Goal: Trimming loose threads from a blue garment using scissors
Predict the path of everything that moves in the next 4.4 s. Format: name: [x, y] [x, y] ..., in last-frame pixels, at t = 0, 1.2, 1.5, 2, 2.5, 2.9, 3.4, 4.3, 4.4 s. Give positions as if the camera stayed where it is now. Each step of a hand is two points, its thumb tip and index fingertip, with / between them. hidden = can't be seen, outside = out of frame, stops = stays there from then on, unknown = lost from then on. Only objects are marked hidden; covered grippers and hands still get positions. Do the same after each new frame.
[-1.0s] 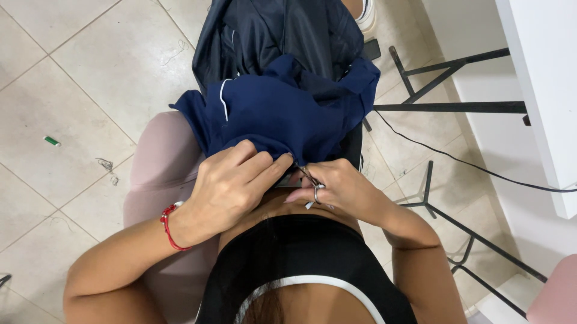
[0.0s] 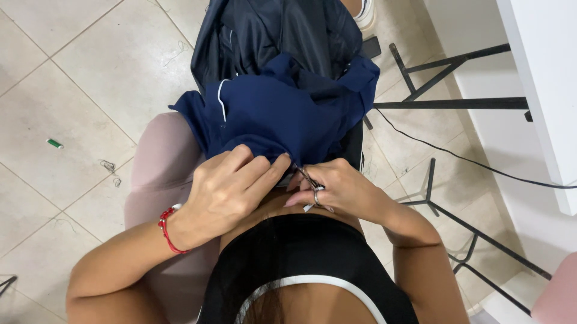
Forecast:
small metal scissors: [310, 181] [312, 183] [331, 177] [321, 169] [321, 172] [303, 186] [307, 183] [306, 179] [306, 179]
left hand: [288, 175]/[285, 155] [278, 164]/[288, 158] [277, 163]/[284, 158] [267, 156]/[264, 151] [273, 156]/[277, 154] [278, 159]/[277, 153] [273, 160]/[276, 155] [276, 167]/[268, 171] [276, 166]/[268, 171]
right hand: [289, 208]/[296, 190] [292, 212]/[294, 207] [291, 186]/[309, 160] [307, 146]/[310, 147] [290, 186]/[305, 166] [288, 220]/[290, 212] [289, 218]/[287, 210] [288, 206]/[290, 205] [287, 207]/[288, 205]

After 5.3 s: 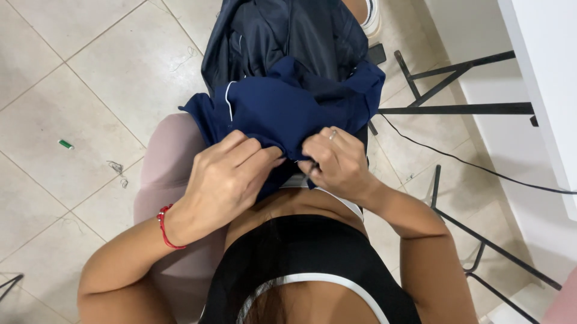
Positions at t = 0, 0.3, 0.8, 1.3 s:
navy blue garment with white piping: [284, 117] [286, 118] [296, 121] [300, 62]
small metal scissors: [315, 168] [326, 162] [387, 147] [343, 125]
left hand: [277, 155]/[282, 155] [263, 153]/[270, 152] [264, 101]/[265, 79] outside
right hand: [300, 149]/[302, 151] [313, 140]/[313, 140] [350, 129]/[357, 115] [324, 118]/[337, 116]

